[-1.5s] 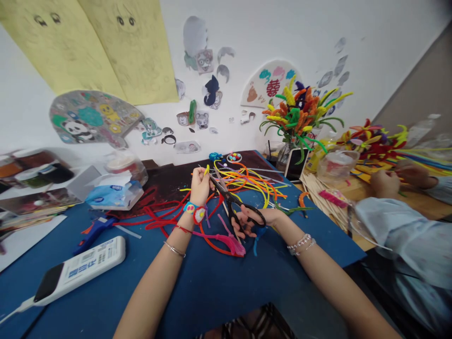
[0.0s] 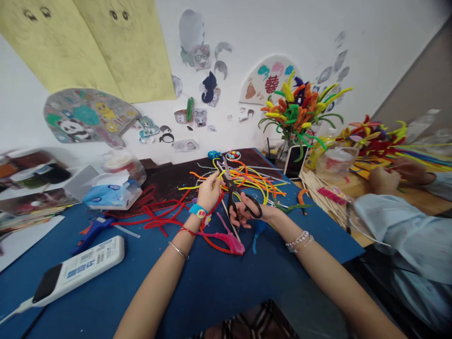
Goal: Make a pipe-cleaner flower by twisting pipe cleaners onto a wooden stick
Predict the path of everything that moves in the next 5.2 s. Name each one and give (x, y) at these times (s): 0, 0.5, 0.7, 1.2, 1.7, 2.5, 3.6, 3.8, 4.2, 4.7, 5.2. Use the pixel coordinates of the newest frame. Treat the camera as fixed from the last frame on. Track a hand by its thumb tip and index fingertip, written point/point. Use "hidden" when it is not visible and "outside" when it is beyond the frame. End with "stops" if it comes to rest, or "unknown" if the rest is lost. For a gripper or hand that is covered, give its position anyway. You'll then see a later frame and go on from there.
black-handled scissors: (232, 188) (230, 190) (229, 189) (228, 189) (244, 174) (251, 173) stops
short yellow pipe cleaner piece: (219, 177) (222, 179) (222, 178) (222, 179) (220, 187) (236, 190) stops
left hand: (220, 180)/(223, 175) (222, 185)/(226, 183) (220, 185)/(225, 182) (220, 185)/(225, 185) (219, 189)/(223, 190) (236, 193)/(239, 198) (232, 196)/(233, 192) (235, 188)/(237, 185) (228, 181)/(230, 181) (232, 183)/(234, 182) (234, 183)/(235, 184)
right hand: (241, 194)/(236, 217) (240, 192)/(232, 215) (238, 192)/(233, 214) (240, 192)/(233, 215) (248, 182)/(241, 198) (242, 190)/(238, 186) (247, 185)/(244, 186) (248, 184)/(245, 183) (246, 190)/(243, 183) (244, 193)/(241, 190) (244, 191)/(241, 190)

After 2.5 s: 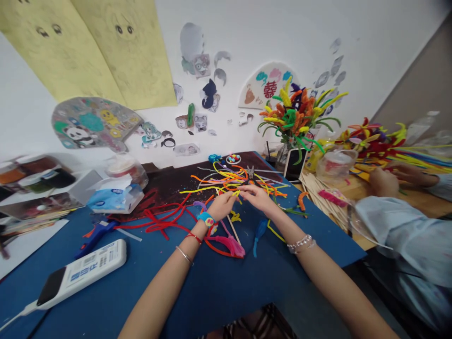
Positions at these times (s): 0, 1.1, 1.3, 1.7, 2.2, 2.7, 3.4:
left hand: (236, 196)/(239, 201) (232, 199)/(233, 195) (235, 191)/(237, 188) (228, 184)/(230, 185) (232, 186)/(234, 185) (234, 187)/(235, 187) (239, 194)/(238, 193)

